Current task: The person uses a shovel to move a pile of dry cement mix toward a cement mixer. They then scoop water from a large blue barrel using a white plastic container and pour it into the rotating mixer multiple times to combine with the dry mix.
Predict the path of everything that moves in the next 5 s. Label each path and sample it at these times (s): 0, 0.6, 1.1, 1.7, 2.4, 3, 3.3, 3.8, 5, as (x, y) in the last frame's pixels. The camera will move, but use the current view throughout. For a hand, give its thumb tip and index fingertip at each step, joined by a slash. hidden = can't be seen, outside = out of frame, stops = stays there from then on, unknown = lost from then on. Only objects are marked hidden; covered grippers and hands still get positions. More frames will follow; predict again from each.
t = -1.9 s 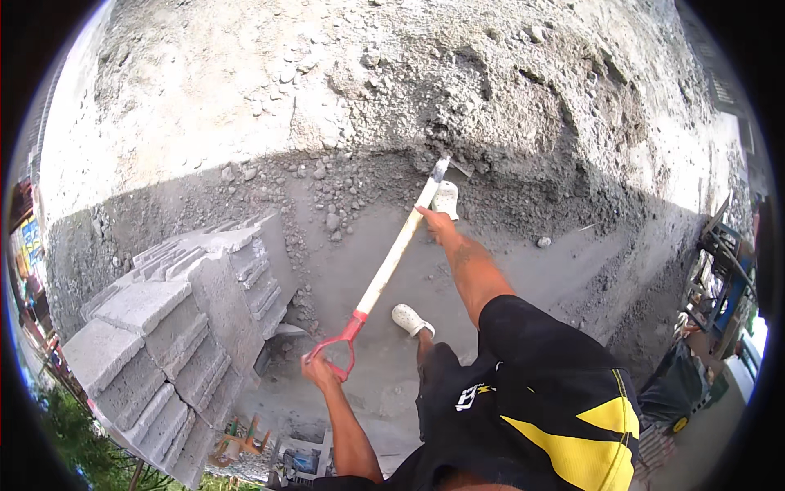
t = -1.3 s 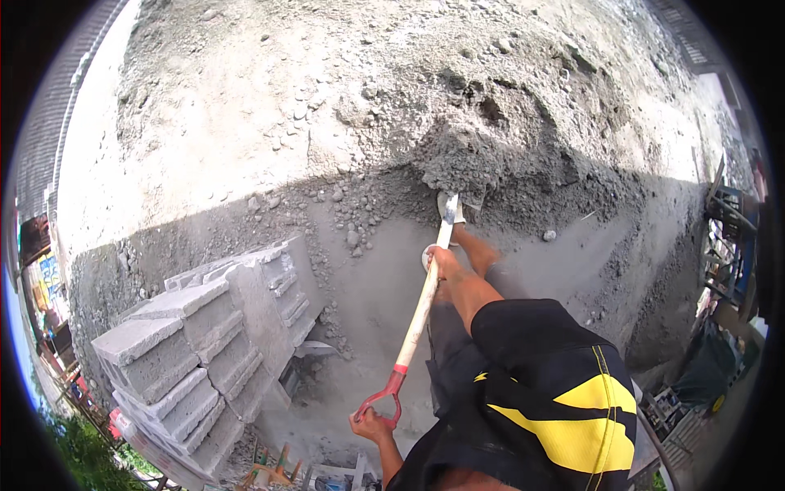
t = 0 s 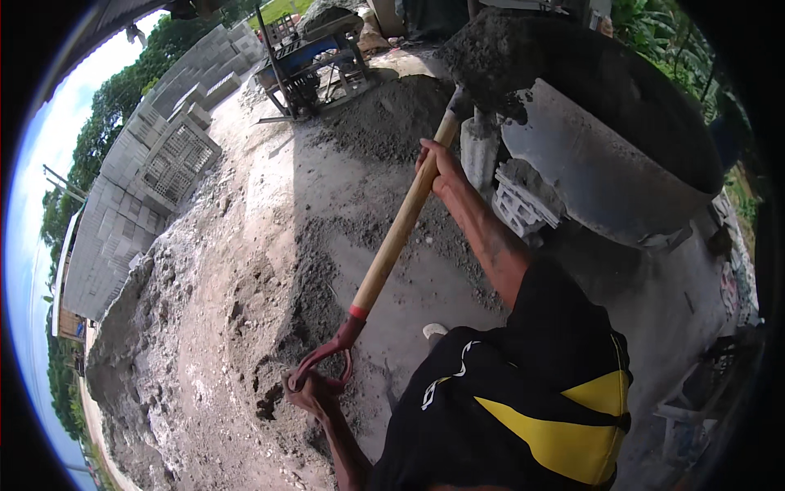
shovel with red D-grip: (411, 211) (526, 259) (476, 427) (330, 451) (307, 427) (347, 409) (354, 414) (358, 443) (526, 172)
left hand: (316, 370)/(313, 377) (472, 433)/(464, 431) outside (355, 478)/(357, 480) (332, 448)/(336, 448) (384, 461)/(386, 463) (404, 470)/(405, 473) outside (469, 282)/(461, 285)
right hand: (428, 144)/(431, 150) (519, 205)/(521, 215) (443, 405)/(448, 402) (353, 461)/(359, 451) (328, 448)/(322, 442) (337, 399)/(340, 396) (347, 406)/(348, 404) (352, 436)/(354, 434) (540, 111)/(535, 115)

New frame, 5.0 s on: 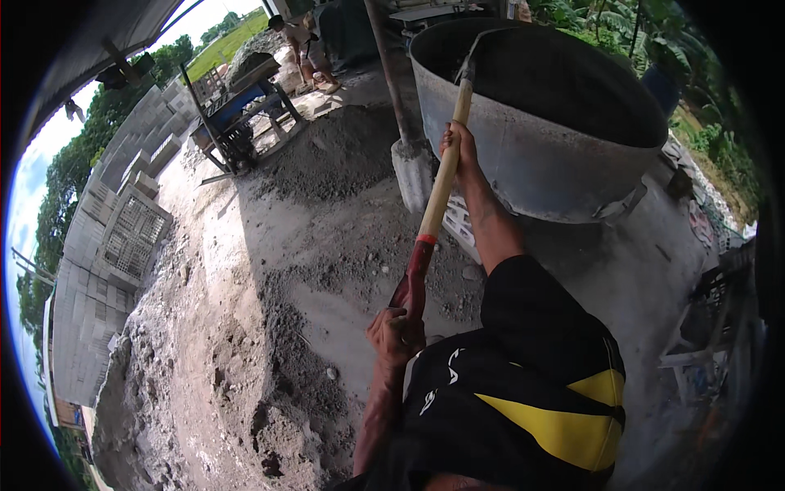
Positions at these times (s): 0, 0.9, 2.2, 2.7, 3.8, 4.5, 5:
shovel with red D-grip: (442, 190) (471, 447) (412, 454) (388, 463) (478, 272) (481, 467) outside
left hand: (406, 318)/(396, 324) (558, 456)/(557, 457) (476, 466)/(481, 467) outside (448, 439)/(443, 442) (568, 470)/(573, 470) outside
right hand: (449, 121)/(445, 125) (480, 443)/(481, 440) (406, 451)/(410, 447) (397, 465)/(398, 464) (463, 266)/(465, 270) (477, 463)/(480, 459) outside

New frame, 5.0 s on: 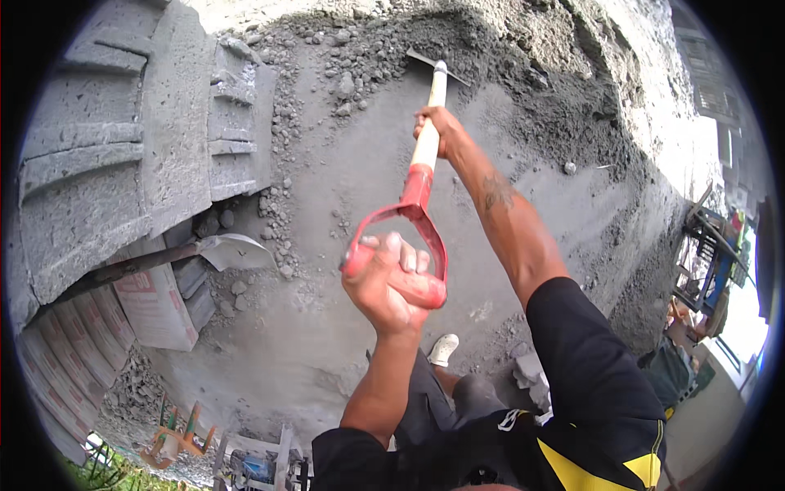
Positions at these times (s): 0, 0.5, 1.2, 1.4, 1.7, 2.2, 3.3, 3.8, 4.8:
shovel with red D-grip: (428, 141) (387, 161) (445, 182) (465, 187) (521, 218) (657, 376) (664, 468) outside hidden
left hand: (379, 247)/(371, 252) (313, 255)/(312, 259) (387, 345)/(382, 353) (370, 373)/(364, 379) (332, 403)/(325, 412) (578, 340)/(572, 337) unknown
right hand: (414, 125)/(416, 129) (454, 218)/(465, 218) (431, 159)/(435, 161) (448, 168)/(448, 171) (499, 193)/(501, 197) (667, 373)/(663, 375) (662, 470)/(677, 456) (434, 461)/(427, 451) (370, 486)/(367, 473)

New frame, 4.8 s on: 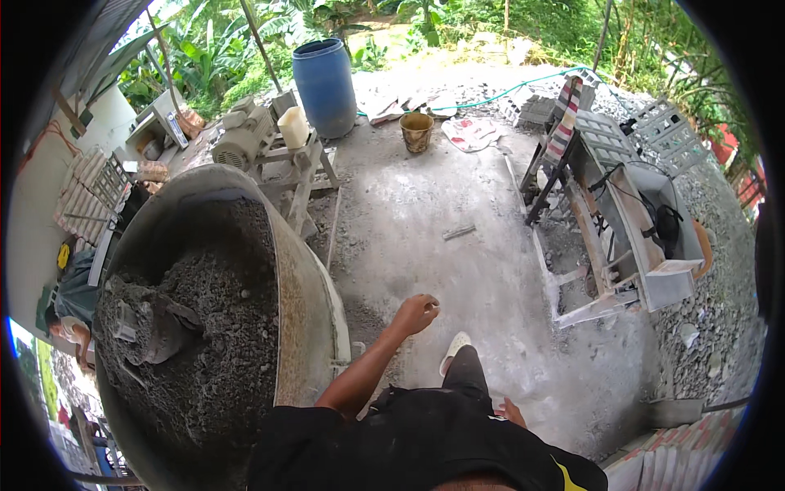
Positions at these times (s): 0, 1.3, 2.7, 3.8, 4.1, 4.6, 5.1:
white plastic container: (293, 128) (301, 91) (319, 32) (319, 29) (311, 26) (352, 71) (435, 112)
left hand: (436, 312)/(435, 306) (290, 141)/(286, 140) (321, 71)/(320, 72) (315, 39)/(312, 40) (315, 23)/(311, 24) (361, 61)/(363, 60) (427, 80)/(430, 81)
right hand: (502, 397)/(498, 398) (435, 157)/(437, 164) (404, 101)/(415, 105) (379, 61)/(381, 65) (345, 58)/(342, 62) (357, 99)/(356, 106) (354, 138)/(354, 153)

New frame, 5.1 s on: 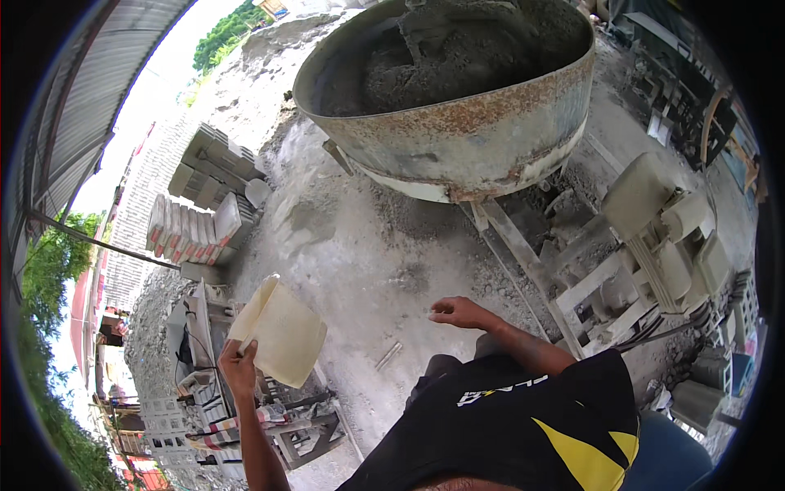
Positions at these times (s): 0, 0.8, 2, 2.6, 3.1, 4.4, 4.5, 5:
white plastic container: (280, 331) (311, 27) outside (318, 23) (285, 119) (292, 252) (288, 233) (274, 142)
cement-covered gray rag: hidden hidden hidden hidden hidden (557, 30) outside (296, 124)
left hand: (254, 343)/(247, 334) (291, 0)/(282, 6) outside outside (250, 128)/(245, 136) (270, 252)/(265, 262) (264, 234)/(262, 247) (255, 157)/(255, 168)
right hand: (432, 320)/(434, 308) (345, 35)/(340, 44) (385, 0)/(372, 6) (325, 35)/(315, 44) (374, 89)/(386, 81) (558, 21)/(567, 25) outside (294, 107)/(307, 96)

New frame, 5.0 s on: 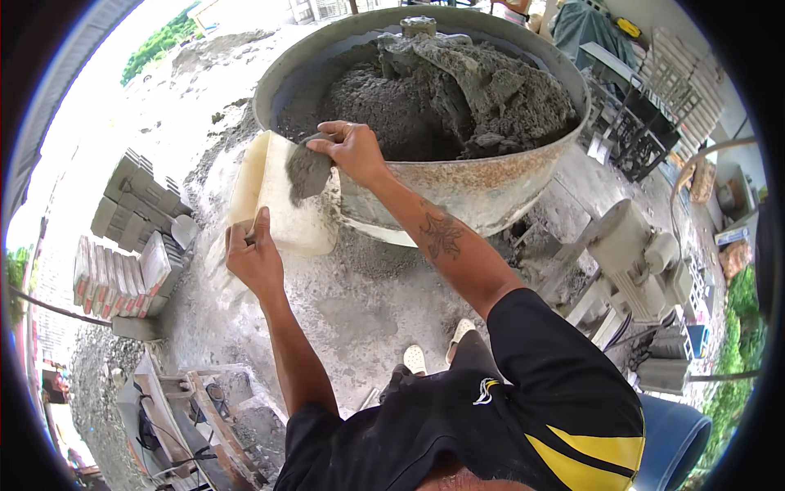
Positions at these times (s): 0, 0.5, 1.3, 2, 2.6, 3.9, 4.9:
white plastic container: (282, 196) (359, 319) (711, 443) (657, 427) hidden (707, 439) (357, 266)
cement-covered gray rag: (309, 169) (551, 338) hidden hidden hidden hidden hidden
left hand: (254, 221)/(252, 238) (357, 314)/(337, 313) (720, 428)/(718, 420) (661, 428)/(665, 425) (649, 453)/(650, 454) (697, 464)/(698, 464) (349, 270)/(328, 269)
right hand: (313, 143)/(324, 129) (561, 332)/(568, 317) outside outside (548, 441)/(547, 433) (679, 455)/(677, 443) (401, 282)/(367, 304)

